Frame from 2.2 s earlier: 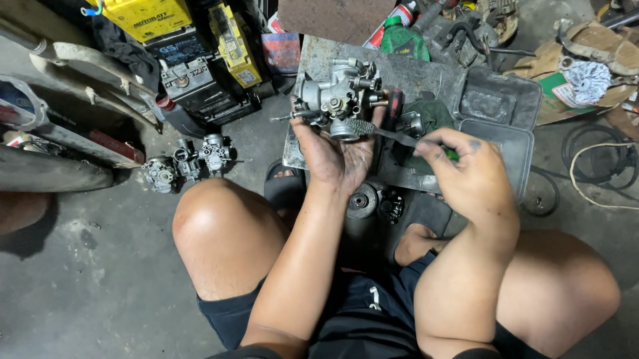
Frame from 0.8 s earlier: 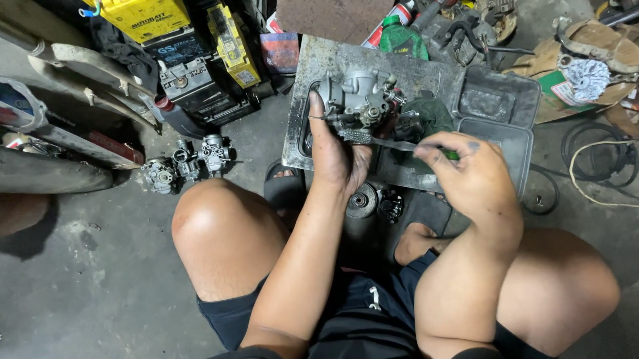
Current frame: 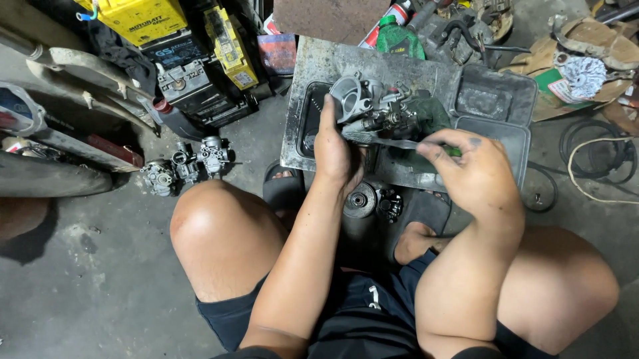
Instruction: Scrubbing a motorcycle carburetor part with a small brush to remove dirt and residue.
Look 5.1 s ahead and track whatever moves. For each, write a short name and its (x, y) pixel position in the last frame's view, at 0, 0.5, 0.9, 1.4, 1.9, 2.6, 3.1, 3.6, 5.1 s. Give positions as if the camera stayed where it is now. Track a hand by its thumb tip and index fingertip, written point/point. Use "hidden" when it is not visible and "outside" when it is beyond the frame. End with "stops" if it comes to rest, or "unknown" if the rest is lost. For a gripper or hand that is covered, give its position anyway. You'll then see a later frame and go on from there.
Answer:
silver metal carburetor body: (362, 108) (376, 107) (381, 110) (371, 107) (363, 107) (359, 104) (352, 106) (348, 109) (347, 114)
small green-handled toothbrush: (403, 144) (416, 147) (425, 149) (434, 136) (437, 146) (440, 135) (445, 131) (431, 138) (428, 154)
left hand: (330, 96)/(356, 86) (344, 97)/(356, 93) (374, 105)/(353, 91) (363, 100)/(344, 90) (348, 97)/(338, 91) (320, 91)/(348, 83) (313, 96)/(342, 79) (308, 100)/(340, 76) (293, 98)/(344, 78)
right hand: (421, 145)/(423, 152) (433, 148)/(434, 150) (441, 150)/(442, 152) (455, 141)/(455, 148) (455, 152)/(459, 157) (457, 142)/(455, 154) (464, 138)/(463, 149) (451, 144)/(450, 157) (451, 159)/(451, 160)

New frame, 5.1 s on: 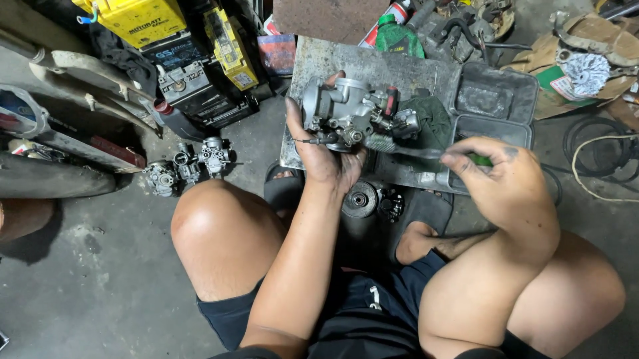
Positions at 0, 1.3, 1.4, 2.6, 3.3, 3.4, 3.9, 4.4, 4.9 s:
silver metal carburetor body: (342, 113) (343, 122) (347, 122) (385, 142) (374, 141) (373, 140) stops
small green-handled toothbrush: (424, 153) (448, 146) (453, 140) (440, 164) (432, 169) (442, 168) (455, 160) (454, 164) (458, 170)
left hand: (288, 98)/(339, 77) (287, 100)/(346, 81) (291, 98)/(358, 85) (333, 90)/(404, 118) (325, 97)/(385, 108) (325, 95)/(382, 110) (328, 95)/(378, 105) (328, 100)/(374, 109) (335, 104)/(356, 96)
right hand: (448, 157)/(448, 158) (467, 151)/(457, 166) (473, 144)/(465, 161) (461, 166)/(466, 168) (453, 171)/(457, 178) (462, 169)/(467, 172) (477, 160)/(483, 163) (475, 165)/(479, 170) (477, 170)/(482, 171)

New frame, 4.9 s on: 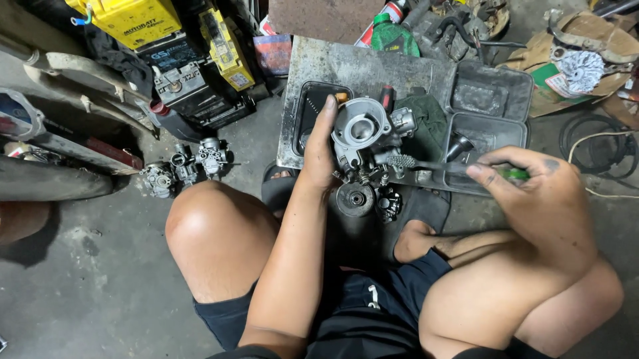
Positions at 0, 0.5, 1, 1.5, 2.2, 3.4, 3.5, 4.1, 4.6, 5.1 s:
silver metal carburetor body: (365, 138) (364, 135) (365, 136) (353, 128) (351, 115) (349, 117) (348, 116) (355, 116) (351, 131) (362, 134)
small green-handled toothbrush: (454, 168) (453, 160) (453, 166) (461, 152) (446, 142) (444, 143) (443, 144) (439, 142) (446, 148) (439, 153)
left hand: (330, 102)/(352, 95) (333, 99)/(362, 101) (334, 102)/(355, 97) (311, 90)/(351, 88) (307, 100)/(357, 99) (309, 101)/(370, 105) (305, 100)/(366, 104) (312, 98)/(369, 100) (304, 96)/(372, 96) (313, 96)/(377, 96)
right hand: (473, 168)/(478, 169) (472, 160)/(476, 162) (471, 167)/(478, 174) (481, 157)/(485, 158) (466, 148)/(466, 147) (464, 148)/(461, 147) (464, 150)/(463, 149) (458, 149)/(457, 148) (463, 152)/(463, 154) (458, 158)/(460, 153)

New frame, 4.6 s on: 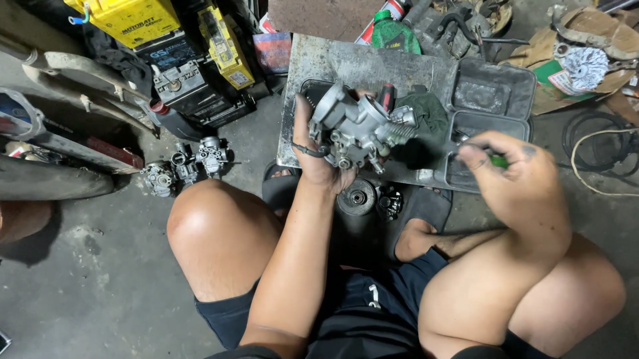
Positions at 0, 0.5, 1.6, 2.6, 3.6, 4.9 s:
silver metal carburetor body: (350, 130) (361, 133) (363, 139) (354, 142) (375, 164) (367, 179)
small green-handled toothbrush: (447, 147) (439, 152) (450, 161) (455, 155) (447, 149) (438, 159)
left hand: (303, 95)/(372, 94) (312, 94)/(376, 94) (335, 105)/(366, 106) (317, 96)/(375, 109) (349, 104)/(408, 134) (343, 104)/(410, 143)
right hand: (464, 151)/(464, 152) (459, 157)/(461, 152) (472, 163)/(474, 167) (472, 157)/(468, 153) (469, 149)/(467, 149) (455, 157)/(451, 153)

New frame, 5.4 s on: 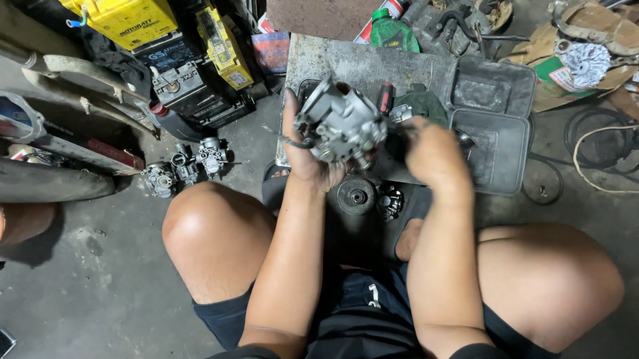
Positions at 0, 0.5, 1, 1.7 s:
silver metal carburetor body: (341, 124) (353, 93) (341, 90) (370, 95)
left hand: (301, 86)/(361, 84) (301, 79)/(348, 66) (301, 85)/(325, 79) (357, 99)/(336, 86)
right hand: (411, 138)/(402, 133) (375, 136)/(373, 125) (376, 141)/(380, 125) (406, 89)/(408, 89)

